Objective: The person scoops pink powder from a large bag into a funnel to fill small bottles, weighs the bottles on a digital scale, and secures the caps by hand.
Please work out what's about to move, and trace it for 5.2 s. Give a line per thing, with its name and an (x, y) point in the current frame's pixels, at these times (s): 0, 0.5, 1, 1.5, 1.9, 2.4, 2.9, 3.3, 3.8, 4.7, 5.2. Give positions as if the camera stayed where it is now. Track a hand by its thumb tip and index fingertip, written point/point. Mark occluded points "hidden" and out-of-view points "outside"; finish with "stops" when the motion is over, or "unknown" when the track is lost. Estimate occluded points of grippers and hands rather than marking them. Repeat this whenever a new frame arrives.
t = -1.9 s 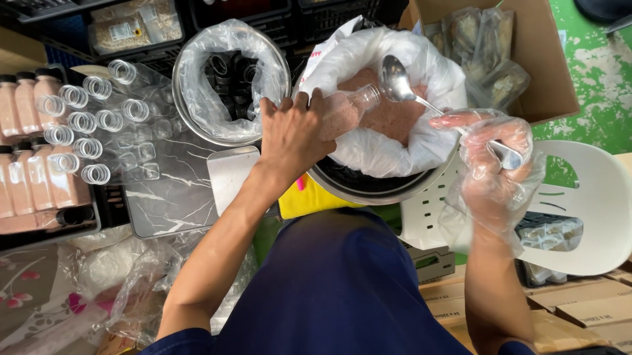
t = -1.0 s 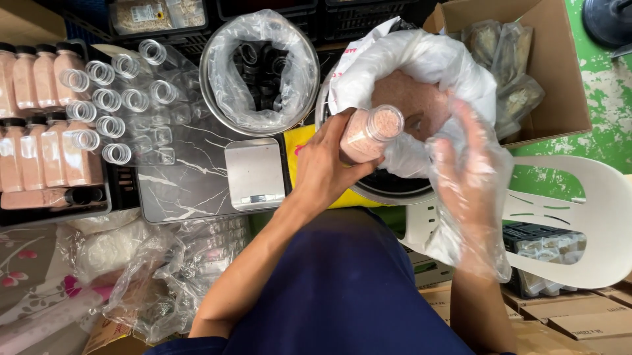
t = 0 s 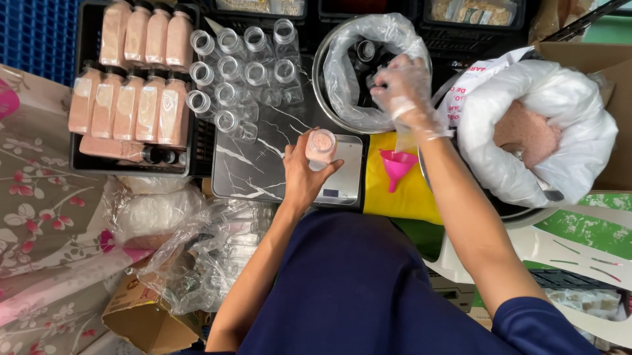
clear square bottle of pink powder: (320, 150) (337, 159) (337, 161) (337, 161) (337, 161) (337, 158) (485, 183) (528, 181) (551, 176) (553, 175) (539, 175)
black bottle cap: (380, 87) (352, 138) (339, 153) (339, 153) (339, 153) (360, 154) (575, 151) (591, 140) (593, 131) (577, 134) (585, 125)
left hand: (342, 162)/(320, 131) (354, 175)/(340, 141) (336, 187)/(300, 128) (316, 188)/(292, 133) (332, 184)/(314, 129) (350, 173)/(338, 138) (483, 204)/(467, 169) (524, 198)/(487, 177) (533, 184)/(493, 182) (536, 182)/(494, 180) (525, 183)/(489, 179)
right hand: (372, 91)/(379, 84) (346, 150)/(359, 141) (350, 172)/(355, 121) (363, 178)/(375, 136) (347, 177)/(350, 147) (353, 168)/(363, 165) (552, 161)/(564, 160) (582, 149)/(593, 151) (586, 147)/(578, 147) (586, 140)/(577, 150) (594, 135)/(579, 138)

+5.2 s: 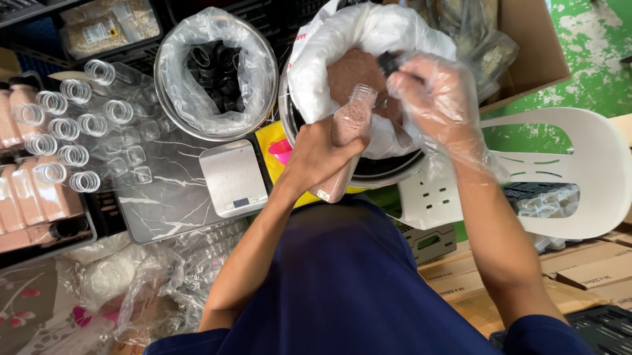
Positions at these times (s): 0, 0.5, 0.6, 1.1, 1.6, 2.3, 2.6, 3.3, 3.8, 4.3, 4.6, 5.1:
clear square bottle of pink powder: (348, 136) (265, 156) (236, 162) (195, 174) (191, 171) (179, 177) (194, 172) (194, 172) (194, 172) (204, 169) (211, 166) (214, 159)
black bottle cap: (390, 64) (274, 117) (236, 137) (192, 151) (169, 159) (173, 159) (184, 170) (186, 171) (186, 171) (182, 172) (248, 169) (287, 182)
left hand: (366, 140)/(339, 147) (299, 170)/(275, 126) (273, 172)/(246, 132) (231, 175)/(203, 151) (194, 190)/(170, 164) (196, 171)/(170, 167) (206, 193)/(147, 154) (165, 197)/(119, 163) (190, 196)/(154, 154) (239, 178)/(199, 141) (236, 169)/(204, 144) (251, 165)/(214, 129)
right hand: (395, 74)/(391, 80) (286, 139)/(284, 126) (249, 148)/(249, 137) (206, 164)/(203, 166) (220, 153)/(223, 147) (171, 176)/(166, 146) (180, 184)/(170, 149) (239, 172)/(238, 122) (201, 189)/(190, 153) (184, 189)/(180, 174) (235, 184)/(246, 177) (301, 203)/(299, 187)

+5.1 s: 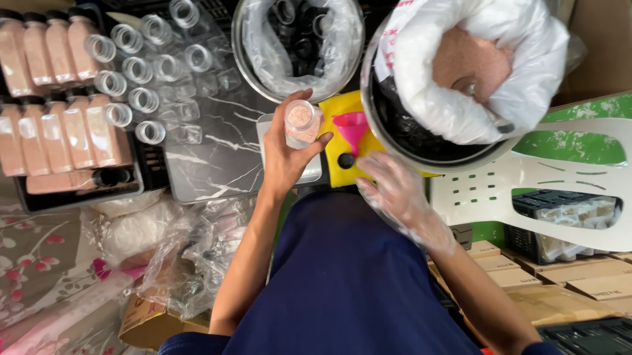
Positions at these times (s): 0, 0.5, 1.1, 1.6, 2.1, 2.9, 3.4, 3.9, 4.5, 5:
clear square bottle of pink powder: (302, 123) (345, 97) (406, 75) (423, 72) (423, 76) (450, 62) (438, 64) (280, 125) (269, 144) (271, 143)
metal spoon: (476, 100) (477, 102) (486, 73) (482, 77) (520, 65) (560, 63) (463, 79) stops
black bottle cap: (346, 160) (346, 160) hidden hidden hidden hidden hidden (342, 157) (269, 142) (270, 137)
left hand: (333, 135)/(302, 92) (372, 112)/(343, 67) (426, 104)/(390, 57) (438, 105)/(404, 59) (434, 110)/(401, 67) (454, 95)/(429, 50) (451, 101)/(420, 51) (316, 140)/(270, 104) (297, 153)/(269, 126) (275, 164)/(234, 109)
right hand: (362, 182)/(365, 166) (517, 113)/(499, 96) (531, 57)/(536, 50) (536, 58)/(561, 57) (594, 64)/(582, 52) outside (507, 80)/(528, 56) (347, 164)/(345, 161) (261, 154)/(265, 122) (290, 154)/(296, 109)

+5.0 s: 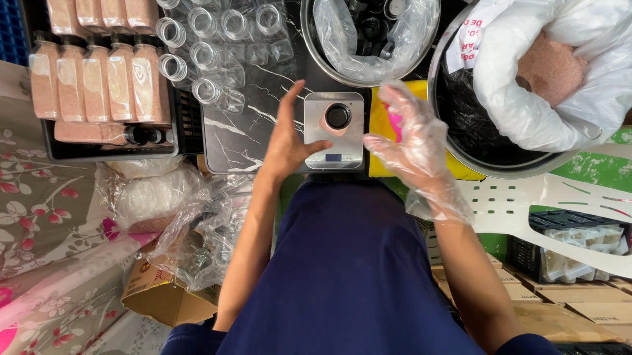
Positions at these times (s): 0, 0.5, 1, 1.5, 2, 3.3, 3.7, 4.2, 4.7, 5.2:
clear square bottle of pink powder: (335, 122) (335, 122) (335, 122) (335, 122) (335, 122) (422, 114) (486, 99) (518, 78) stops
metal spoon: (525, 85) (525, 85) (525, 85) hidden hidden (531, 99) (596, 81) (629, 88) (624, 87) (616, 85)
black bottle cap: (338, 116) (338, 116) (338, 116) (338, 116) (338, 118) (585, 110) outside outside outside outside
left hand: (330, 145)/(301, 82) (306, 147)/(279, 86) (325, 150)/(309, 87) (340, 147)/(321, 90) (343, 145)/(325, 92) (437, 132)/(415, 89) (491, 132)/(470, 75) (518, 106)/(495, 58) (513, 106)/(495, 57) (512, 105)/(492, 58)
right hand: (365, 135)/(385, 88) (379, 141)/(403, 96) (356, 143)/(368, 103) (340, 145)/(339, 111) (346, 141)/(342, 110) (574, 94)/(570, 89) outside outside outside outside

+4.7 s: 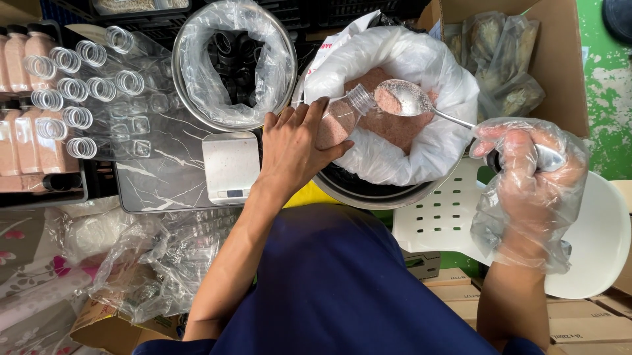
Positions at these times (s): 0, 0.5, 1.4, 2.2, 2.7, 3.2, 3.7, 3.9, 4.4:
clear square bottle of pink powder: (336, 121) (337, 119) (330, 122) (332, 119) (333, 121) (307, 136) (217, 170) (213, 168) (208, 163)
metal spoon: (454, 119) (451, 117) (449, 117) (443, 120) (442, 121) (423, 120) (390, 129) stops
black bottle cap: (497, 161) (487, 155) (481, 155) (481, 158) (480, 158) (478, 132) (239, 170) (191, 170) (191, 163)
left hand: (351, 143)/(323, 101) (350, 142)/(322, 102) (343, 144)/(315, 107) (346, 142)/(317, 107) (346, 142)/(318, 106) (332, 161)/(302, 110) (251, 182)/(219, 144) (237, 175)/(214, 148) (229, 184)/(198, 130)
right hand: (513, 132)/(486, 147) (501, 123)/(475, 137) (495, 124)/(474, 132) (496, 124)/(471, 141) (493, 123)/(468, 136) (443, 120)/(468, 99) (204, 191)/(218, 138) (172, 188)/(167, 145) (179, 184)/(184, 135)

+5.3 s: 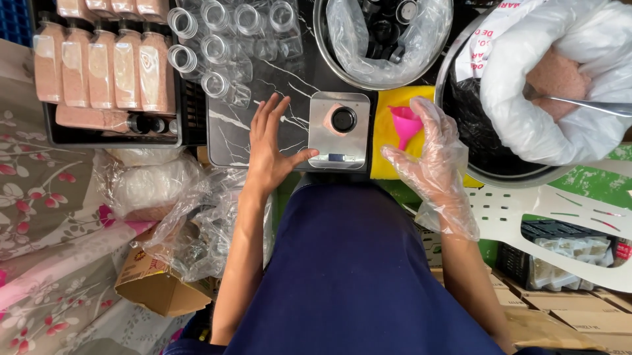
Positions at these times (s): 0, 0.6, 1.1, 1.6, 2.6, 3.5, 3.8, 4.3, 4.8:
clear square bottle of pink powder: (339, 123) (337, 124) (348, 141) (362, 177) (388, 215) (386, 160) (369, 219) (368, 127) (373, 161)
black bottle cap: (344, 119) (342, 120) (378, 133) (382, 172) (420, 214) (428, 194) (432, 186) (439, 124) (424, 200)
left hand: (320, 155)/(287, 98) (353, 149)/(332, 96) (370, 162)/(355, 112) (397, 189)/(366, 150) (414, 235)/(413, 201) (409, 185)/(390, 136) (391, 225)/(442, 174) (317, 104)/(333, 121) (344, 115)/(354, 138)
right hand: (384, 149)/(414, 106) (330, 149)/(351, 95) (375, 146)/(368, 105) (425, 163)/(383, 143) (419, 234)/(426, 185) (396, 126)/(433, 139) (405, 170)/(404, 175) (453, 111)/(451, 104) (426, 218)/(428, 163)

